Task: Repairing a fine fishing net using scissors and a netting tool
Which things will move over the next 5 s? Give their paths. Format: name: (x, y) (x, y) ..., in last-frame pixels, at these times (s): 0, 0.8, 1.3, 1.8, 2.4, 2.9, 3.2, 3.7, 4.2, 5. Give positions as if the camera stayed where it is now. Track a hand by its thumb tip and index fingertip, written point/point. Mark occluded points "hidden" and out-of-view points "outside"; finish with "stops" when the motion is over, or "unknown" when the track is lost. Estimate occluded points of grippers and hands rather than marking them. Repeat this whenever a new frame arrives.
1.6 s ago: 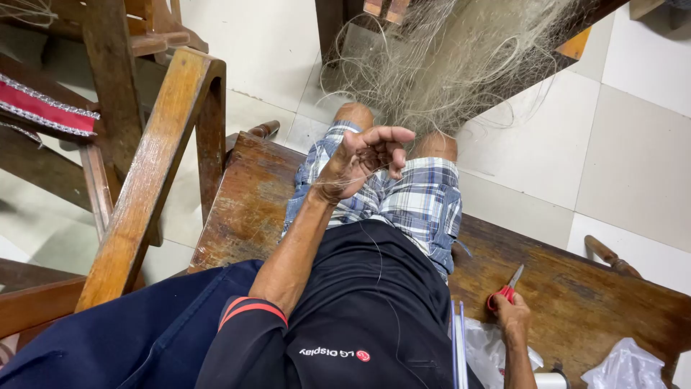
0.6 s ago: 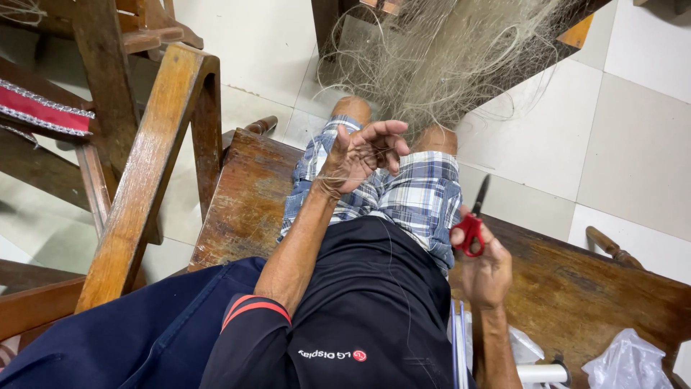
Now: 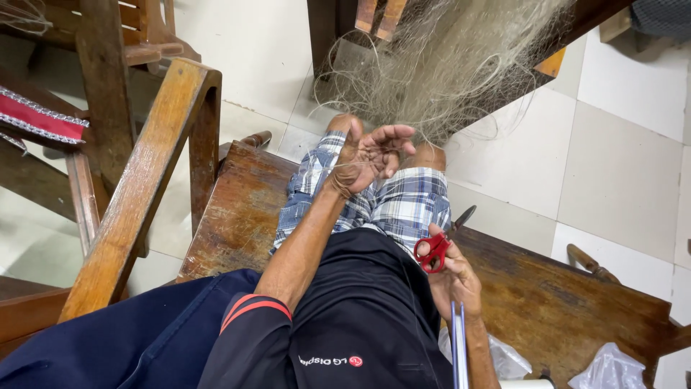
red-handled scissors: (444, 239) (419, 213) (404, 192) (398, 174) (397, 170) (395, 166) (393, 165) (392, 164) (381, 170) (389, 177)
fine translucent fishing net: (448, 65) (441, 71) (433, 72) (432, 72) (438, 74) (436, 72) (435, 71) (437, 72) (440, 77) (433, 71)
left hand: (353, 122)/(412, 132) (363, 112)/(417, 125) (360, 112)/(419, 126) (361, 110)/(421, 127) (360, 113)/(417, 129) (358, 112)/(415, 128) (356, 112)/(414, 128) (354, 112)/(415, 128) (340, 114)/(401, 127) (330, 109)/(393, 124)
right hand: (446, 260)/(432, 230) (435, 240)/(400, 219) (425, 211)/(381, 200) (423, 193)/(380, 186) (420, 185)/(378, 179) (419, 183)/(378, 176) (415, 179)/(376, 175) (414, 178)/(375, 173) (402, 183)/(365, 178) (406, 196)/(378, 187)

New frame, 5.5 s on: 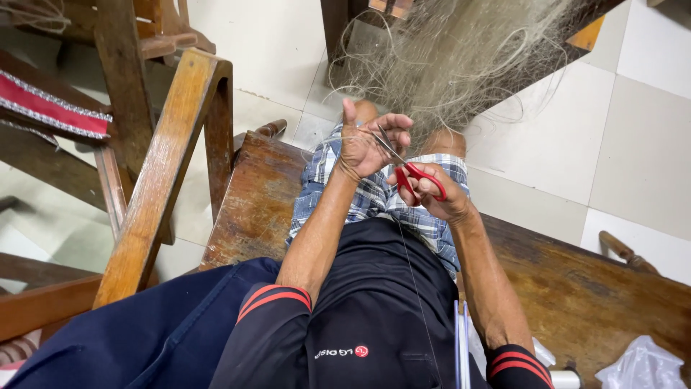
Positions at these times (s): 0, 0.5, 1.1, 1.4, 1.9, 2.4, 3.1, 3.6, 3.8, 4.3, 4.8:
red-handled scissors: (405, 166) (403, 160) (397, 157) (395, 154) (394, 155) (409, 174) (490, 265) (485, 275) (482, 275) stops
fine translucent fishing net: (464, 59) (459, 65) (458, 66) (457, 61) (456, 63) (456, 64) (452, 61) (459, 48) (459, 45) (471, 38) (489, 19)
left hand: (343, 102)/(410, 118) (341, 102)/(408, 116) (341, 102)/(408, 117) (341, 101)/(408, 115) (340, 102)/(408, 116) (338, 100)/(408, 111) (374, 140)/(426, 143) (393, 151)/(427, 148) (388, 148)/(421, 144) (409, 171)/(439, 141) (409, 213)/(425, 162)
right hand: (422, 184)/(392, 179) (420, 181)/(392, 176) (417, 173)/(393, 172) (409, 171)/(388, 169) (407, 168)/(392, 170) (421, 197)/(397, 196) (480, 274)/(495, 271) (475, 284)/(487, 284) (475, 287)/(484, 291) (389, 193)/(379, 194) (485, 31)/(478, 40)

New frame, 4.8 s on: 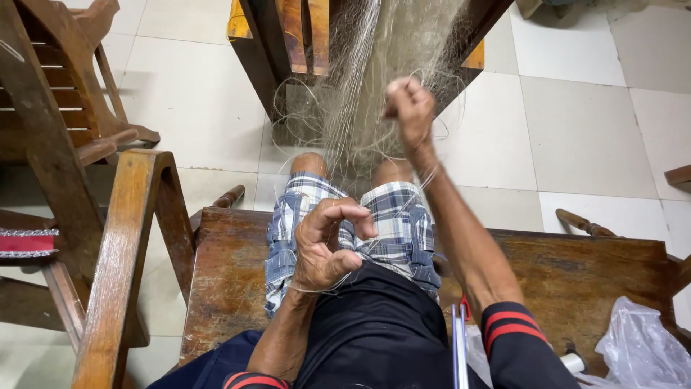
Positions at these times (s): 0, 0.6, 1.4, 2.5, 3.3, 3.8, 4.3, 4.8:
fine translucent fishing net: (383, 81) (401, 75) (398, 69) (391, 29) (404, 13) (406, 3) (389, 14) (396, 37)
left hand: (360, 266)/(365, 213) (338, 214)/(334, 189) (311, 212)/(278, 158) (289, 193)/(243, 137) (306, 168)/(266, 139) (257, 161)/(252, 139) (247, 170)/(251, 163) (284, 185)/(263, 187)
right hand: (388, 84)/(386, 92) (571, 55)/(497, 23) (622, 31)/(558, 24) (603, 55)/outside (596, 48)/outside (593, 35)/outside (598, 30)/outside (593, 31)/outside

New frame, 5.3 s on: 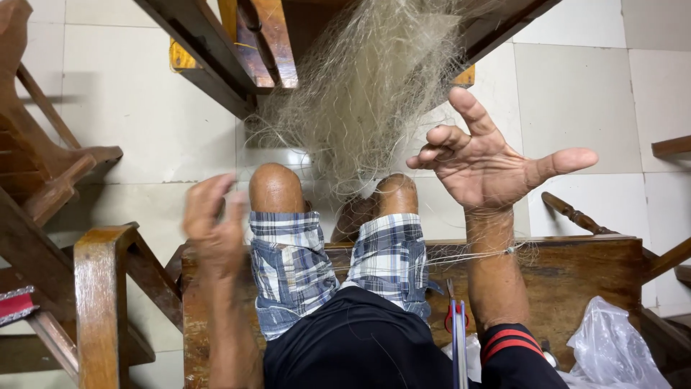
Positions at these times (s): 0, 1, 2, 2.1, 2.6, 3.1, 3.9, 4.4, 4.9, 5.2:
blue netting needle: (459, 346) (488, 353) (377, 236) (374, 232) (315, 215) (363, 201) (376, 191) (372, 172) (366, 159) (363, 159)
left hand: (238, 193)/(232, 175) outside (380, 240)/(384, 228) (377, 239)/(381, 228) (330, 227)/(344, 215) (369, 210)/(380, 199) (375, 198)/(377, 186) (372, 182)/(370, 178) (368, 168)/(365, 171) (367, 169)/(364, 169)
right hand: (590, 160)/(454, 93) (594, 173)/(486, 92) (592, 169)/(490, 88) (592, 169)/(491, 88) (593, 172)/(487, 89) (569, 163)/(469, 98) (562, 152)/(462, 104) (562, 147)/(465, 100) (555, 152)/(457, 108) (551, 151)/(454, 109)

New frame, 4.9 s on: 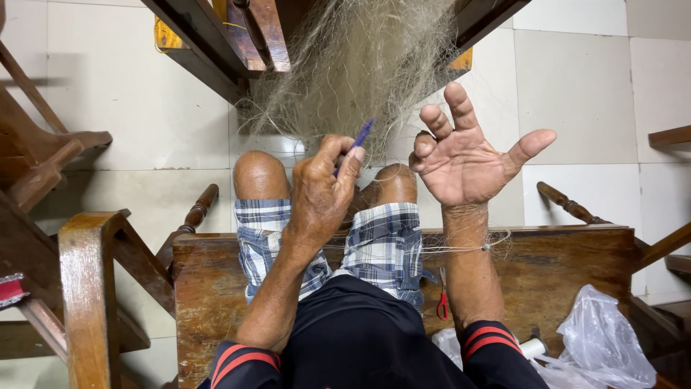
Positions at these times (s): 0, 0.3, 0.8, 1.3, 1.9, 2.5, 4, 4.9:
blue netting needle: (357, 142) (354, 141) (358, 152) (359, 152) (359, 155) (361, 143) (356, 136) (332, 133)
fine translucent fishing net: (358, 81) (368, 84) (368, 82) (367, 80) (368, 81) (366, 79) (370, 72) (372, 64)
left hand: (359, 151)/(356, 154) (358, 152)/(355, 152) (359, 161)/(358, 166) (362, 163)/(359, 167) (361, 165)/(358, 171) (363, 152)/(360, 159) (357, 145)/(360, 143) (333, 143)/(338, 139)
right hand: (551, 136)/(451, 89) (547, 135)/(449, 90) (549, 134)/(450, 90) (549, 136)/(450, 91) (554, 136)/(454, 91) (552, 137)/(452, 95) (495, 145)/(434, 100) (405, 109)/(379, 89)

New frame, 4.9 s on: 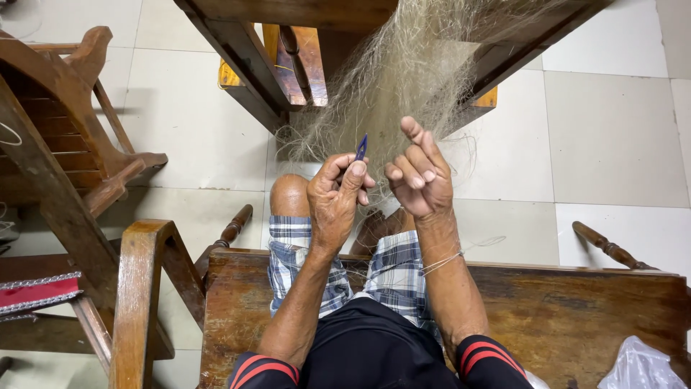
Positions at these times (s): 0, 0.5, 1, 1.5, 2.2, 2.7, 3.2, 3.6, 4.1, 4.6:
blue netting needle: (360, 155) (363, 156) (360, 155) (334, 183) (426, 228) (419, 240) (386, 217) (477, 307) (486, 306) (479, 303)
left hand: (360, 163)/(365, 160) (361, 167)/(369, 162) (359, 166)/(364, 163) (332, 193)/(337, 188) (422, 234)/(425, 233) (413, 243)/(422, 255) (376, 232)/(388, 236) (473, 314)/(475, 306) (477, 306)/(477, 299) (471, 304)/(464, 298)
right hand: (426, 136)/(403, 118) (409, 143)/(388, 133) (431, 152)/(396, 137) (430, 160)/(407, 160) (431, 156)/(423, 153) (423, 207)/(416, 170) (446, 238)/(391, 173) (434, 177)/(414, 174) (399, 158)/(402, 147) (406, 163)/(378, 151)

